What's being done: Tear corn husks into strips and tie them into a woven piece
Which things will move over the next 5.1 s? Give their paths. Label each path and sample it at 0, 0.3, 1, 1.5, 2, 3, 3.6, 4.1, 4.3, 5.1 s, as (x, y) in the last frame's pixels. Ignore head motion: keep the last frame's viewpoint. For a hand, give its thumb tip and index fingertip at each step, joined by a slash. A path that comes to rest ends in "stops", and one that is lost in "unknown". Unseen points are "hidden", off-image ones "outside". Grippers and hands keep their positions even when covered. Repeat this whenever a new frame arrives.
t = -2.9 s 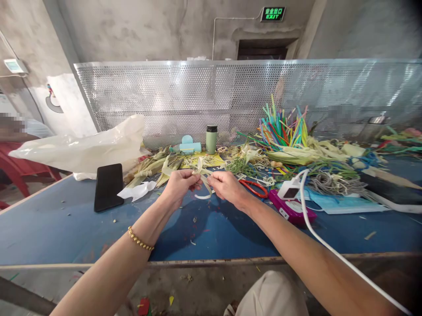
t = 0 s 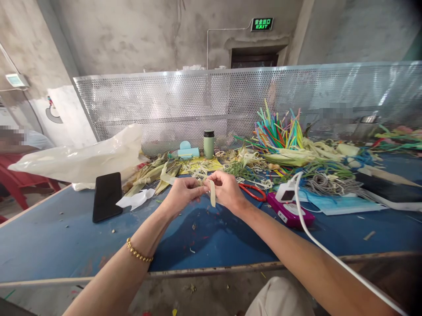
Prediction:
pale woven corn husk strips: (207, 183) (206, 184) (202, 183) (203, 181) (200, 184) (206, 192) (203, 191) (199, 189) (198, 190) (202, 192)
left hand: (211, 188)/(203, 194) (207, 187)/(201, 196) (205, 183)/(199, 193) (205, 182)/(197, 193) (201, 183)/(194, 191) (204, 195)/(196, 201) (206, 193)/(197, 199) (202, 191)/(195, 196) (201, 191)/(193, 194) (209, 196)/(199, 204)
right hand: (205, 185)/(207, 185) (205, 185)/(208, 186) (210, 178)/(213, 185) (206, 186)/(210, 190) (205, 185)/(208, 197) (214, 186)/(215, 195) (233, 161)/(233, 163) (206, 195)/(201, 190) (203, 192)/(200, 192) (206, 188)/(209, 195)

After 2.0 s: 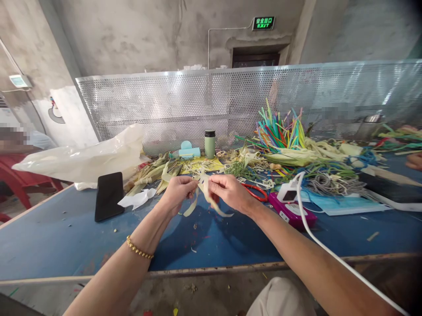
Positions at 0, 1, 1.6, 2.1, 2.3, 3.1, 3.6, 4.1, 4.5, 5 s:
pale woven corn husk strips: (201, 183) (208, 192) (204, 190) (200, 189) (200, 190) (203, 192) (205, 196) (205, 196) (207, 196) (202, 189)
left hand: (203, 183)/(196, 191) (205, 194)/(197, 201) (208, 193)/(199, 199) (204, 191)/(197, 196) (203, 191)/(194, 194) (210, 196)/(201, 204) (212, 202)/(200, 207) (212, 205)/(201, 210) (212, 204)/(206, 206) (205, 193)/(197, 198)
right hand: (206, 185)/(210, 197) (216, 186)/(217, 195) (234, 161)/(234, 163) (207, 195)/(203, 190) (204, 192)/(201, 192) (207, 188)/(210, 195) (206, 198)/(210, 199) (203, 200)/(207, 200) (207, 197)/(213, 201) (219, 185)/(214, 184)

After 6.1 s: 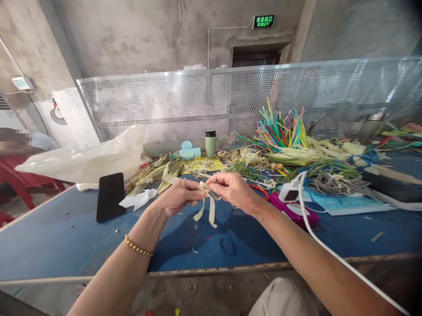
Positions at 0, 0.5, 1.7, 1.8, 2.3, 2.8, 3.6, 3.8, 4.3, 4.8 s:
left hand: (209, 194)/(202, 199) (211, 199)/(206, 203) (213, 205)/(199, 204) (213, 205)/(200, 202) (211, 193)/(204, 195) (212, 196)/(210, 195) (213, 193)/(209, 193) (208, 180)/(206, 185) (203, 182)/(197, 187) (210, 189)/(206, 197)
right hand: (209, 186)/(206, 190) (207, 190)/(210, 194) (198, 191)/(199, 192) (196, 189)/(197, 191) (231, 154)/(227, 159) (206, 181)/(215, 192) (204, 185)/(208, 189) (206, 183)/(210, 188) (207, 181)/(210, 183) (206, 188)/(211, 191)

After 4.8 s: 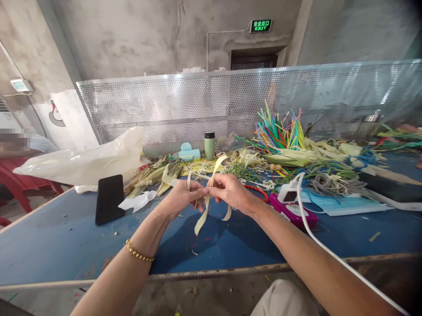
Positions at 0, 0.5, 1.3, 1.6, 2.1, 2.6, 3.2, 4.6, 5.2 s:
pale woven corn husk strips: (208, 192) (209, 191) (200, 185) (199, 184) (202, 183) (203, 185) (207, 187) stops
left hand: (210, 191)/(206, 199) (211, 193)/(208, 198) (201, 182)/(197, 186) (198, 182)/(197, 184) (205, 183)/(201, 187) (205, 180)/(202, 188) (210, 189)/(203, 195) (212, 185)/(205, 190) (213, 192)/(206, 197)
right hand: (205, 190)/(210, 193) (206, 182)/(215, 192) (208, 195)/(210, 201) (208, 197)/(211, 202) (206, 187)/(204, 190) (206, 186)/(210, 192) (206, 182)/(211, 189) (208, 177)/(211, 182) (207, 179)/(210, 184)

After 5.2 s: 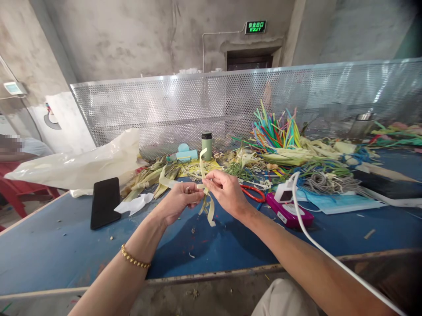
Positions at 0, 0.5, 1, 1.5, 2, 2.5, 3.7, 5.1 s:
left hand: (209, 193)/(202, 198) (202, 199)/(203, 193) (203, 204)/(203, 205) (207, 196)/(207, 200) (208, 193)/(201, 199) (206, 189)/(197, 197) (207, 187)/(202, 193) (204, 183)/(200, 188)
right hand: (203, 180)/(206, 186) (203, 179)/(206, 185) (203, 180)/(205, 186) (203, 180)/(205, 186) (205, 178)/(207, 183) (204, 185)/(206, 189) (203, 181)/(204, 184) (204, 189)/(205, 197)

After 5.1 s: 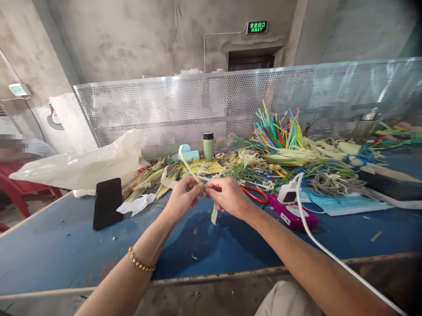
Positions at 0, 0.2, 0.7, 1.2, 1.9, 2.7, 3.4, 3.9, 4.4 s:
left hand: (207, 184)/(202, 189) (204, 183)/(199, 191) (204, 183)/(199, 189) (203, 179)/(196, 189) (208, 180)/(203, 186) (202, 177)/(197, 185) (202, 177)/(195, 183) (201, 177)/(195, 184) (205, 178)/(200, 186)
right hand: (206, 190)/(208, 198) (206, 193)/(205, 198) (203, 182)/(208, 189) (206, 179)/(209, 186) (206, 178)/(210, 186) (206, 177)/(209, 188) (203, 185)/(203, 190) (203, 183)/(202, 189) (206, 180)/(208, 186)

